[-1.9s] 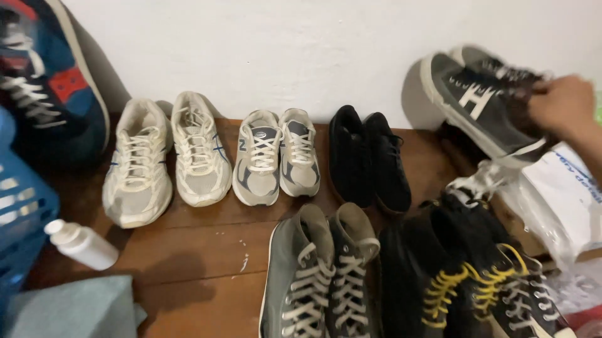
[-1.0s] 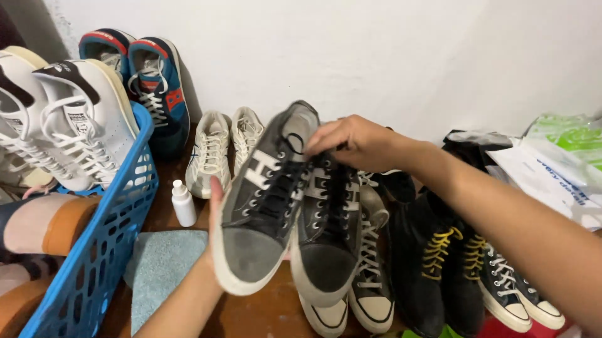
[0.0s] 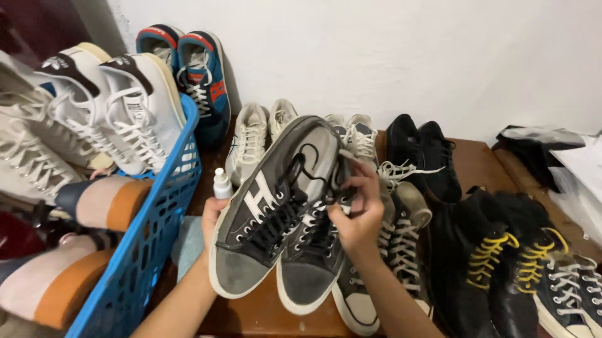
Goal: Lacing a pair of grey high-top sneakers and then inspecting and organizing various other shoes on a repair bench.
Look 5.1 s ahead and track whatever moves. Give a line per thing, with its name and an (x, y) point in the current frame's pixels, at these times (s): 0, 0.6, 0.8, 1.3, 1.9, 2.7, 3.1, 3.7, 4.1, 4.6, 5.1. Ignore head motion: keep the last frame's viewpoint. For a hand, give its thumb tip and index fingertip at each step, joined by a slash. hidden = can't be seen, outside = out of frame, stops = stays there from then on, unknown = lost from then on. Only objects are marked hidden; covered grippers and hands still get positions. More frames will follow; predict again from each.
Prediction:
grey low-top sneaker with white H: (265, 205) (262, 213) (265, 201) (280, 203) (267, 236) (263, 255) (269, 260) (271, 249) stops
grey low-top sneaker with white H: (320, 235) (323, 220) (327, 215) (334, 213) (312, 250) (307, 260) (307, 254) stops
loose white shoelace: (399, 173) (399, 173) (399, 173) (399, 173) (399, 173) (372, 180) (381, 174) (376, 175) (371, 174) (399, 158) (456, 118)
left hand: (227, 195)/(255, 189) (230, 191)/(266, 186) (239, 193)/(270, 186) (249, 214)/(278, 192) (248, 220)/(260, 222) (263, 249)/(245, 227) (276, 219)/(264, 201) (284, 225)/(272, 207) (292, 227)/(281, 213) (291, 228)/(279, 211) (287, 231)/(277, 211)
right hand: (325, 200)/(342, 191) (339, 192)/(352, 187) (343, 193)/(355, 191) (338, 210)/(357, 202) (323, 219)/(333, 215) (313, 202)/(318, 204) (327, 160)/(326, 158) (372, 179)/(394, 170) (381, 186)/(383, 181) (412, 155)/(403, 154) (487, 112)/(479, 113)

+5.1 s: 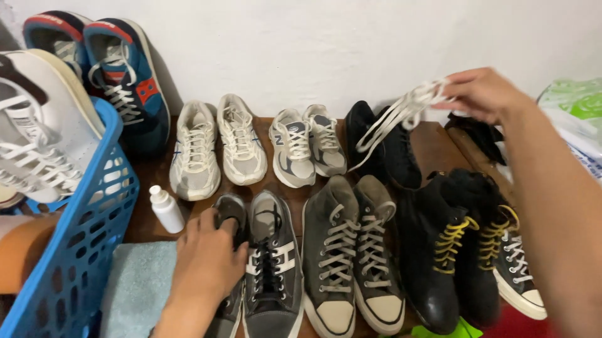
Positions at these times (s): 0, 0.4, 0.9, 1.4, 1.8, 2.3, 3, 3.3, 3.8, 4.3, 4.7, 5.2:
grey low-top sneaker with white H: (224, 268) (220, 254) (220, 254) (215, 278) (213, 275) (209, 279) (207, 280) (205, 284) (209, 278) (204, 290) (195, 284) (208, 277)
loose white shoelace: (412, 105) (504, 99) (455, 170) stops
left hand: (244, 247)/(232, 225) (204, 275)/(198, 237) (193, 265)/(191, 233) (223, 301)/(225, 225) (215, 294)/(202, 257) (213, 301)/(211, 247) (197, 269)/(193, 259) (197, 268)/(202, 248) (204, 217)/(206, 220) (192, 214)/(204, 190) (157, 218)/(185, 184) (209, 225)/(200, 184)
right hand: (441, 96)/(433, 98) (534, 93)/(539, 92) (467, 162)/(472, 154) (322, 259)/(317, 219) (272, 278)/(283, 256) (267, 283)/(286, 267) (274, 277)/(294, 258) (271, 269)/(292, 250) (290, 201)/(289, 210) (277, 230)/(295, 189) (280, 243)/(283, 198) (279, 224)/(277, 191)

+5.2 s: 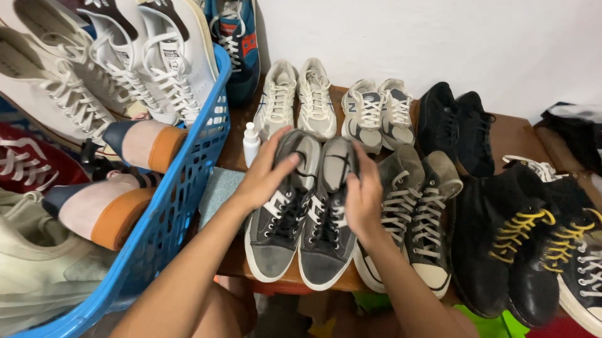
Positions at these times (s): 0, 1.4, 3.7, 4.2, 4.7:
grey low-top sneaker with white H: (283, 205) (283, 209) (522, 119) (509, 128) (509, 128)
grey low-top sneaker with white H: (329, 212) (330, 221) (555, 131) (542, 129) (542, 129)
black suede sneaker with gum sole: (438, 122) (438, 122) (438, 122) (441, 125) (480, 71)
black suede sneaker with gum sole: (474, 133) (474, 133) (474, 133) (477, 136) (520, 90)
left hand: (295, 159)/(290, 126) (270, 161)/(268, 152) unknown
right hand: (350, 175)/(352, 146) (296, 210)/(298, 189) (526, 106)/(515, 95) (439, 126)/(446, 105) (488, 76)/(504, 66)

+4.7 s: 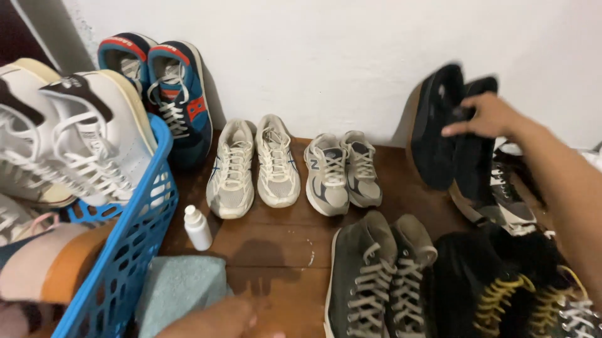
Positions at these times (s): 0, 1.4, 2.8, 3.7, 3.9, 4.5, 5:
black suede sneaker with gum sole: (435, 127) (237, 312) (243, 303) (242, 313) (242, 314) (238, 324) (243, 300)
black suede sneaker with gum sole: (475, 146) (298, 318) (313, 313) (303, 317) (301, 316) (310, 307) (310, 289)
left hand: outside/(273, 307) (227, 243)/(232, 259) (218, 243)/(236, 254) (246, 237)/(255, 260) (244, 235)/(255, 257) (237, 250)/(247, 266) (237, 247)/(251, 244)
right hand: (443, 133)/(456, 121) (293, 255)/(313, 246) (334, 247)/(339, 213) (309, 248)/(324, 231) (301, 258)/(325, 233) (321, 254)/(323, 232) (327, 257)/(334, 220)

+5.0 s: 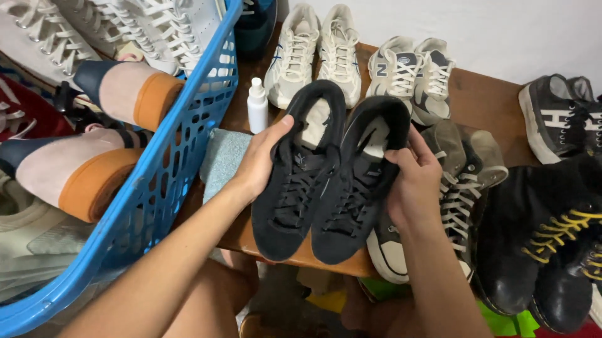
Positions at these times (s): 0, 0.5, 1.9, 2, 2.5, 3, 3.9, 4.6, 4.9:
black suede sneaker with gum sole: (299, 172) (285, 152) (295, 163) (295, 164) (302, 164) (303, 164) (310, 160) (300, 166) (298, 167)
black suede sneaker with gum sole: (361, 180) (378, 163) (360, 177) (361, 178) (366, 179) (369, 181) (372, 182) (363, 182) (362, 183)
left hand: (304, 113)/(310, 126) (274, 91)/(284, 107) (286, 97)/(302, 107) (286, 98)/(302, 105) (290, 108)/(296, 116) (284, 114)/(295, 113) (288, 122)/(303, 104) (284, 115)/(302, 107) (284, 118)/(301, 109)
right hand: (386, 152)/(399, 119) (408, 158)/(431, 116) (423, 150)/(410, 112) (406, 150)/(413, 114) (413, 149)/(410, 113) (418, 156)/(416, 117) (421, 164)/(418, 125) (410, 161)/(413, 120) (412, 165)/(412, 124)

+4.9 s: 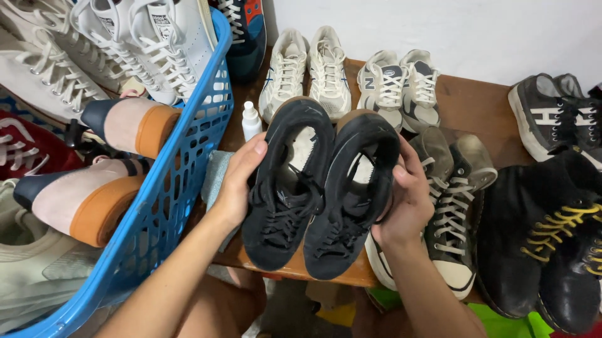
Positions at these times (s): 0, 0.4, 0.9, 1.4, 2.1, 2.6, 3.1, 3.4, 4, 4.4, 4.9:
black suede sneaker with gum sole: (287, 184) (288, 184) (288, 183) (287, 183) (288, 184) (288, 184) (288, 184) (289, 195) (288, 204) (282, 204) (292, 160)
black suede sneaker with gum sole: (351, 194) (353, 196) (352, 195) (352, 195) (352, 196) (352, 196) (351, 196) (347, 205) (337, 212) (333, 216) (358, 196)
left hand: (270, 139)/(287, 129) (267, 142)/(288, 130) (266, 142)/(287, 131) (267, 141)/(286, 131) (270, 144)/(288, 131) (270, 144)/(288, 133) (271, 144)/(288, 133) (285, 142)/(292, 142) (286, 147)/(277, 152) (267, 164)/(275, 157) (265, 161)/(270, 170)
right hand: (396, 174)/(394, 136) (398, 178)/(396, 137) (396, 177)/(395, 138) (397, 176)/(394, 138) (398, 176)/(394, 137) (395, 175)/(392, 136) (395, 174)/(393, 136) (379, 169)/(382, 142) (348, 162)/(365, 150) (288, 201)/(307, 167) (323, 127)/(329, 121)

